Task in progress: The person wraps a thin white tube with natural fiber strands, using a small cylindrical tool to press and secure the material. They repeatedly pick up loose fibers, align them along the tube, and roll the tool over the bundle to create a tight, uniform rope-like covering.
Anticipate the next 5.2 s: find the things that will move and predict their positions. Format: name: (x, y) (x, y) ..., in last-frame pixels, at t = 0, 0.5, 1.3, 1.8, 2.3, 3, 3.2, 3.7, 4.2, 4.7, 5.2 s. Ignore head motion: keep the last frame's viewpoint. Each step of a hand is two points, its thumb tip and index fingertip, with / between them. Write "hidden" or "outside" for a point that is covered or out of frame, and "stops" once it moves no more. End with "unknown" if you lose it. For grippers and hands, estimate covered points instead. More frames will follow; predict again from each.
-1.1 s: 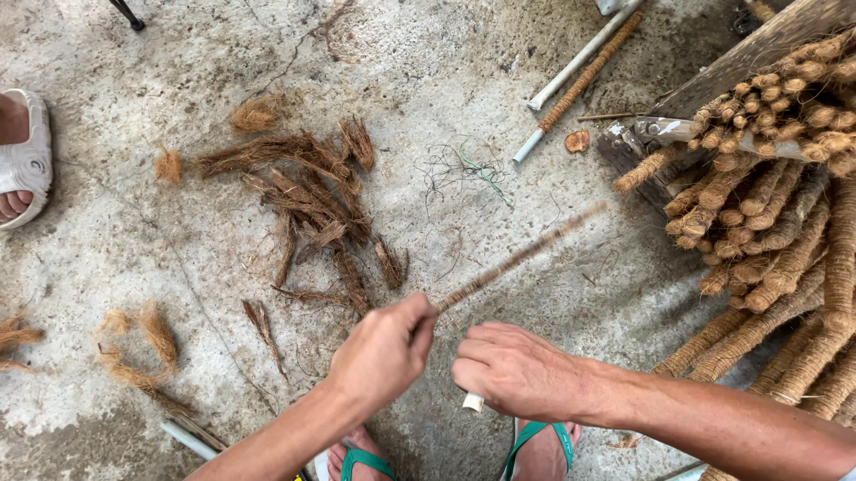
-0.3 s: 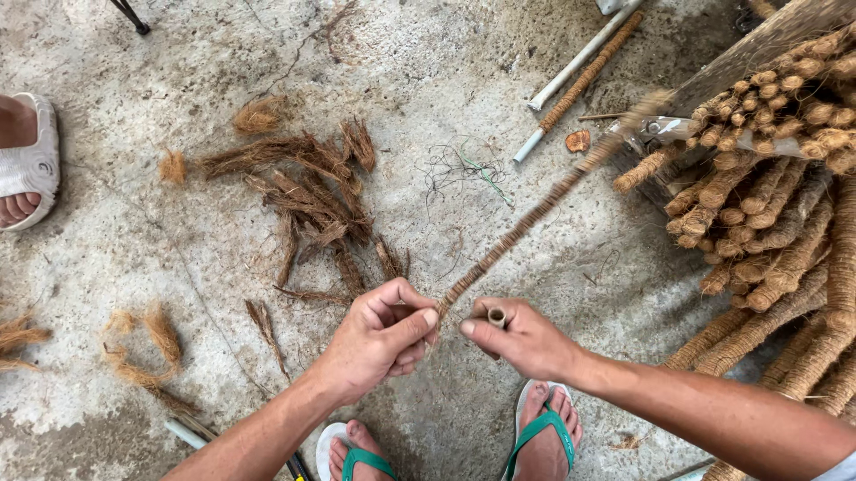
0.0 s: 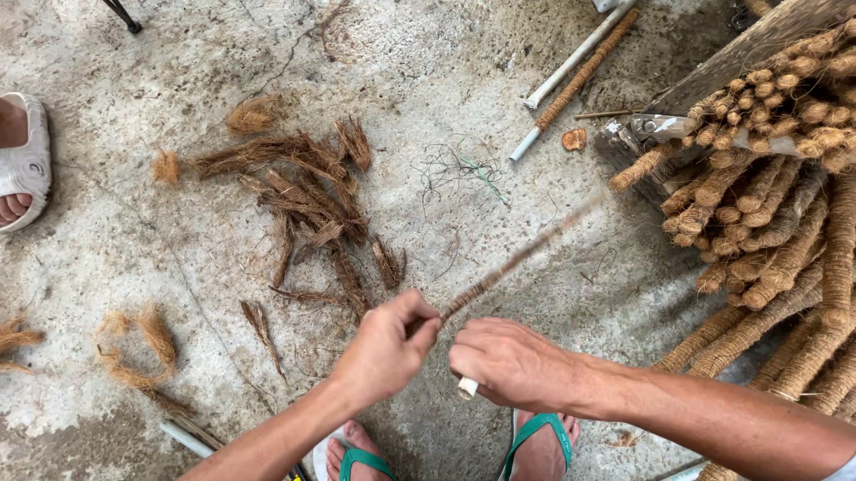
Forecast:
thin fiber-wrapped stick: (508, 266) (597, 417) (508, 283) (598, 389) (477, 218) (560, 421) (575, 274) (512, 231) (486, 261) (520, 368) (589, 295)
small white cylindrical tube tool: (469, 385) (489, 343) (473, 395) (498, 330) (477, 407) (505, 309) (503, 325) (495, 343) (467, 400) (490, 325) (492, 336)
left hand: (435, 327)/(437, 329) (441, 399)/(437, 403) (417, 338)/(423, 348) (439, 386)/(427, 388) (421, 299)/(416, 303) (413, 392)/(421, 399) (434, 358)/(431, 338) (436, 323)/(425, 310) (415, 318)/(411, 314) (425, 364)/(422, 364) (437, 352)/(431, 347)
right hand: (465, 375)/(474, 369) (458, 378)/(494, 360) (471, 381)/(484, 378) (469, 358)/(502, 351) (466, 394)/(480, 391) (477, 331)/(513, 320) (477, 339)/(496, 354) (467, 347)/(484, 353) (471, 398)/(478, 385) (472, 329)/(489, 329) (468, 351)/(484, 361)

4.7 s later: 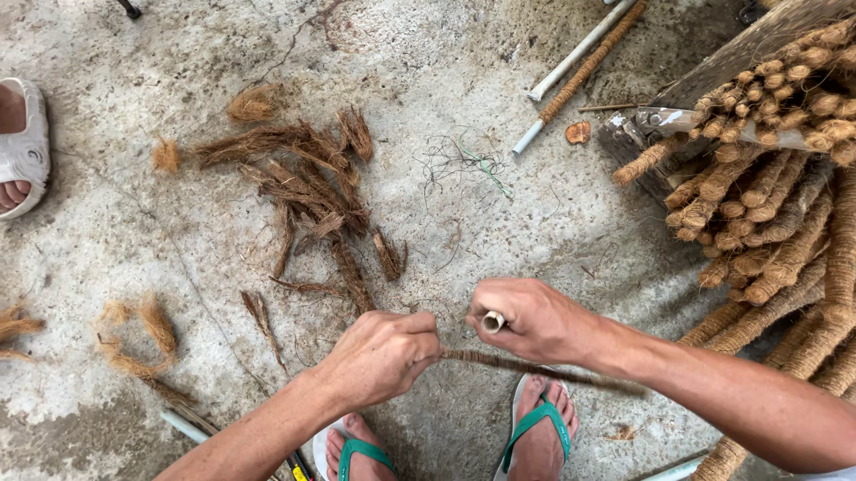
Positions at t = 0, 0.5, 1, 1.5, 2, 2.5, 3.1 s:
thin fiber-wrapped stick: (522, 366) (593, 294) (568, 336) (598, 322) (525, 213) (545, 166) (600, 138)
small white cylindrical tube tool: (492, 322) (494, 333) (469, 385) (487, 324) (485, 309) (502, 306) (566, 264)
left hand: (426, 360)/(423, 360) (438, 348)/(432, 344) (429, 352)/(432, 350) (440, 361)/(431, 358) (438, 302)/(433, 292) (461, 282)/(457, 266) (511, 270)/(496, 248)
right hand: (473, 326)/(491, 326) (469, 348)/(485, 358) (462, 378)/(475, 370) (458, 342)/(483, 351) (456, 318)/(478, 321) (469, 301)/(494, 299) (517, 246)/(508, 250)

